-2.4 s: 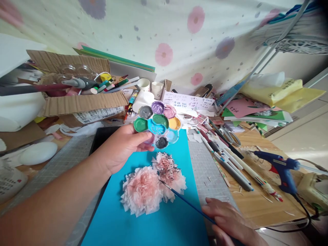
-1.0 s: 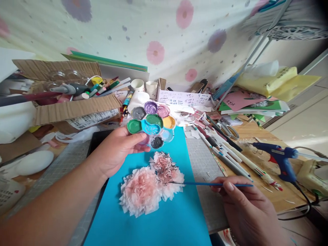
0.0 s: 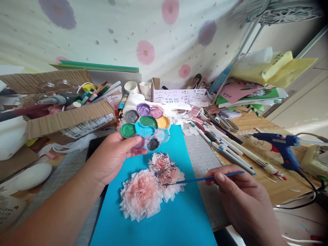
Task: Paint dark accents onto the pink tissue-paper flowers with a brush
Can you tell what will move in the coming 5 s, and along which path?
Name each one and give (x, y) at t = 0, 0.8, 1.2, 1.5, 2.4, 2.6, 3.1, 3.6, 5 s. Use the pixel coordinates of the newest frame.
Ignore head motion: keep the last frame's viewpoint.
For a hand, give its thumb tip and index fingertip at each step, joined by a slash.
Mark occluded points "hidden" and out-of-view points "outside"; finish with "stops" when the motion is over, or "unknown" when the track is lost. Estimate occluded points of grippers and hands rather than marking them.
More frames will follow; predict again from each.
thin blue paintbrush: (203, 179) (224, 208) (217, 173) (202, 173) (221, 181) (218, 205) (206, 214) (220, 210) (192, 168)
right hand: (216, 173)/(216, 175) (220, 214)/(220, 210) (229, 172)/(228, 172) (217, 161)/(216, 167) (228, 182)/(231, 178) (216, 214)/(217, 210) (229, 240)/(216, 239) (234, 239)/(235, 233) (200, 149)/(203, 157)

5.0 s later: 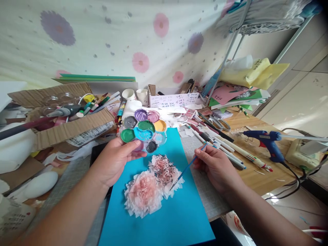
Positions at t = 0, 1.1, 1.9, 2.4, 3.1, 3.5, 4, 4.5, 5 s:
thin blue paintbrush: (188, 166) (194, 120) (178, 129) (176, 131) (178, 130) (184, 137) (178, 155) stops
right hand: (193, 148)/(197, 156) (205, 103)/(205, 112) (184, 118)/(186, 124) (183, 117)/(186, 125) (188, 115)/(189, 122) (187, 120)/(189, 126) (175, 139)/(180, 142) (174, 138)/(179, 142) (174, 141)/(180, 144)

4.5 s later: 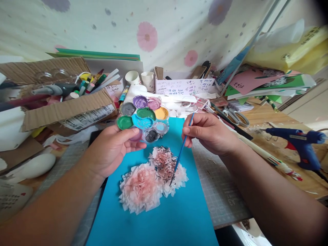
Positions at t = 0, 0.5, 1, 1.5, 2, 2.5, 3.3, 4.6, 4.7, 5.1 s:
thin blue paintbrush: (182, 149) (182, 151) (184, 146) (188, 145) (186, 152) (187, 153) (188, 153) (192, 147) (188, 150) (189, 148)
right hand: (180, 130)/(186, 134) (180, 133)/(187, 138) (184, 128)/(190, 134) (185, 129)/(191, 134) (182, 139)/(190, 140) (180, 144)/(189, 142) (180, 143)/(188, 141) (184, 135)/(194, 137) (182, 141)/(192, 139) (183, 137)/(193, 138)

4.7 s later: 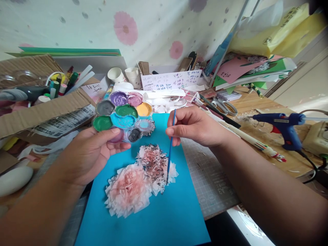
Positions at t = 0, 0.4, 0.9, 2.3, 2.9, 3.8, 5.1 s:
thin blue paintbrush: (171, 146) (172, 144) (178, 136) (169, 111) (168, 117) (176, 145) (173, 144)
right hand: (163, 137)/(175, 135) (165, 133)/(176, 133) (168, 121)/(180, 125) (184, 94)/(183, 101) (178, 99)/(179, 108) (168, 123)/(181, 130) (166, 129)/(179, 131)

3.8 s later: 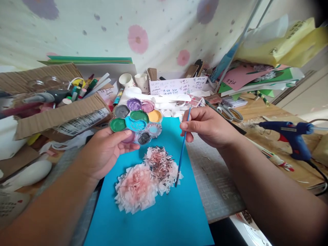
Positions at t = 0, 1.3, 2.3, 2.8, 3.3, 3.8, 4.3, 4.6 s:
thin blue paintbrush: (183, 147) (180, 147) (182, 142) (185, 137) (182, 142) (178, 142) (185, 136) (183, 137)
right hand: (177, 127)/(187, 133) (174, 132)/(186, 135) (177, 124)/(187, 129) (180, 119)/(188, 125) (177, 122)/(186, 128) (176, 124)/(186, 129) (178, 120)/(188, 125) (177, 121)/(188, 126)

